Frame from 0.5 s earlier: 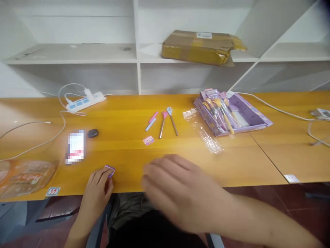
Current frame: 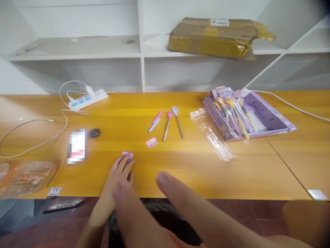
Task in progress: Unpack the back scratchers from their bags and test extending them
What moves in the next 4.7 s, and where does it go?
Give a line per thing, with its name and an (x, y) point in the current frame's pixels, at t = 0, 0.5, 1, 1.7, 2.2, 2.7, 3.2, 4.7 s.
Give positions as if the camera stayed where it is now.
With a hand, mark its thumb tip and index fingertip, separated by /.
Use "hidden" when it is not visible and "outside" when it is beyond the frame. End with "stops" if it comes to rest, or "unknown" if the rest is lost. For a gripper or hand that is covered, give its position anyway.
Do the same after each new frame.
blue-clawed telescopic back scratcher: (178, 122) (178, 122) (176, 120) (183, 121) (206, 114) (216, 130) (189, 138) (186, 145)
blue handle sleeve: (154, 125) (154, 125) (154, 125) (153, 126) (151, 136) (150, 145) (150, 141) (152, 149)
purple label card: (127, 156) (126, 148) (130, 156) hidden hidden (135, 139) stops
left hand: (129, 172)/(134, 160) (133, 172)/(143, 163) (129, 163)/(133, 148) (149, 133)/(146, 129) (147, 141)/(145, 143) (144, 146)/(144, 147) (143, 143)/(145, 142) (145, 149)/(147, 148)

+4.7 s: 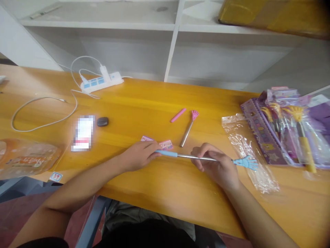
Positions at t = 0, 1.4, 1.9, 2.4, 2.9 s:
blue-clawed telescopic back scratcher: (217, 161) (210, 180) (183, 148) (177, 153) (180, 146)
blue handle sleeve: (166, 153) (178, 172) (161, 147) (161, 144) (154, 143)
left hand: (159, 154)/(160, 152) (173, 173)/(173, 173) (161, 150)/(160, 147) (158, 152)/(157, 148) (152, 148)/(152, 147)
right hand: (207, 150)/(200, 158) (189, 165)/(169, 154) (190, 151)/(201, 133) (188, 159)/(184, 153) (205, 149)/(197, 145)

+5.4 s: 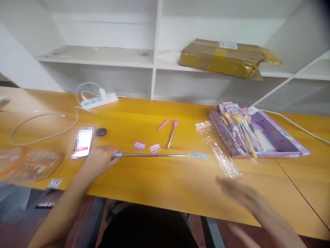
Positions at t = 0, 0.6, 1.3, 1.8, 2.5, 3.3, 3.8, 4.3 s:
blue-clawed telescopic back scratcher: (164, 156) (167, 172) (186, 172) (166, 181) (163, 176) (191, 179) (179, 169) (166, 177)
blue handle sleeve: (117, 155) (104, 166) (113, 164) (154, 181) (145, 174) (117, 165) (135, 168) (154, 175)
left hand: (119, 155)/(115, 160) (104, 162)/(105, 163) (113, 163)/(114, 161) (156, 184)/(153, 178) (138, 174)/(142, 171) (119, 166)/(117, 163) (136, 170)/(132, 167) (154, 178)/(153, 173)

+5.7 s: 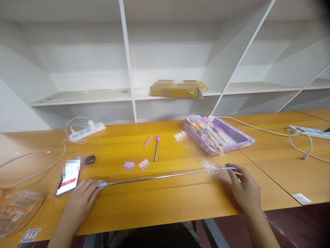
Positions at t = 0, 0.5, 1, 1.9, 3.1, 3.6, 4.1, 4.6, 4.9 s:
blue-clawed telescopic back scratcher: (168, 176) (158, 188) (160, 190) (165, 181) (160, 193) (161, 194) (160, 196) (154, 181) (155, 178)
blue handle sleeve: (102, 185) (145, 191) (147, 193) (95, 190) (148, 196) (148, 196) (148, 197) (145, 189) (148, 189)
clear plastic bag: (200, 155) (200, 155) (200, 155) (200, 155) (200, 155) (200, 155) (196, 152) (188, 146) (123, 181)
left hand: (101, 189)/(102, 183) (145, 194)/(146, 187) (144, 195)/(148, 190) (93, 192)/(97, 188) (147, 197)/(147, 196) (146, 199)/(148, 199) (146, 200)/(149, 200) (142, 198)/(149, 199) (154, 206)/(155, 200)
right hand: (230, 169)/(228, 166) (168, 186)/(163, 185) (170, 188)/(164, 186) (219, 176)/(217, 172) (170, 192)/(167, 193) (171, 192)/(167, 192) (200, 162)/(202, 158) (198, 161)/(196, 157) (156, 204)/(153, 200)

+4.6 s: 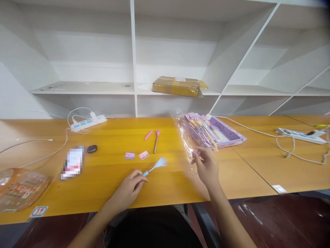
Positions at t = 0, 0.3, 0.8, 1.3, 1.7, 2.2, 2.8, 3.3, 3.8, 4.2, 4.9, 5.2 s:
blue-clawed telescopic back scratcher: (154, 168) (155, 164) (180, 165) (155, 183) (152, 179) (147, 179) (140, 178) (134, 175) (141, 167) (135, 164) (143, 162) (147, 166)
blue handle sleeve: (145, 174) (149, 174) (162, 175) (161, 179) (160, 183) (159, 183) (154, 188) (149, 190) (144, 184) (140, 180) (146, 178) (149, 183)
clear plastic bag: (186, 138) (129, 166) (143, 166) (112, 155) (115, 159) (119, 162) (117, 160) (128, 164) (139, 163) (134, 163) (141, 159) (145, 160)
left hand: (142, 182)/(148, 183) (153, 187)/(154, 183) (154, 190)/(152, 194) (127, 166)/(128, 170) (129, 167)/(131, 170) (144, 178)/(143, 178) (140, 176)/(140, 178) (142, 179)/(143, 181) (151, 197)/(151, 198) (148, 185)/(146, 187) (149, 189)/(150, 190) (154, 197)/(150, 194)
right hand: (194, 151)/(193, 148) (156, 185)/(153, 182) (174, 167)/(168, 172) (161, 186)/(158, 190) (159, 182)/(156, 184) (155, 185)/(152, 174) (154, 193)/(151, 184) (154, 202)/(154, 191) (148, 208)/(146, 180) (152, 204)/(151, 203) (151, 194)/(149, 192) (150, 194)/(149, 186)

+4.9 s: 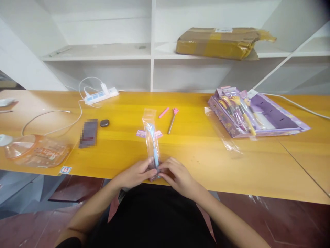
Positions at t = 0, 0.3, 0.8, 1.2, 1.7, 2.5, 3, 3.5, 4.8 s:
blue-clawed telescopic back scratcher: (154, 143) (158, 147) (156, 150) (155, 151) (158, 149) (148, 175) (152, 178) (154, 178) (156, 176)
blue handle sleeve: (156, 159) (159, 164) (158, 168) (159, 167) (160, 167) (152, 195) (153, 199) (154, 200) (157, 197)
clear plastic bag: (152, 143) (156, 144) (155, 146) (153, 147) (156, 145) (148, 175) (154, 181) (156, 181) (159, 182)
left hand: (159, 171)/(160, 171) (163, 179)/(159, 174) (158, 174)/(165, 173) (160, 175)/(165, 170) (159, 171)/(164, 166) (143, 149)/(141, 138) (150, 156)/(141, 151) (151, 160)/(150, 145) (152, 155)/(154, 144)
right hand: (160, 175)/(159, 173) (159, 175)/(159, 167) (159, 177)/(163, 172) (159, 176)/(168, 180) (162, 173)/(164, 180) (156, 209)/(163, 209) (160, 138)/(158, 134) (163, 139)/(155, 133) (156, 138)/(155, 138)

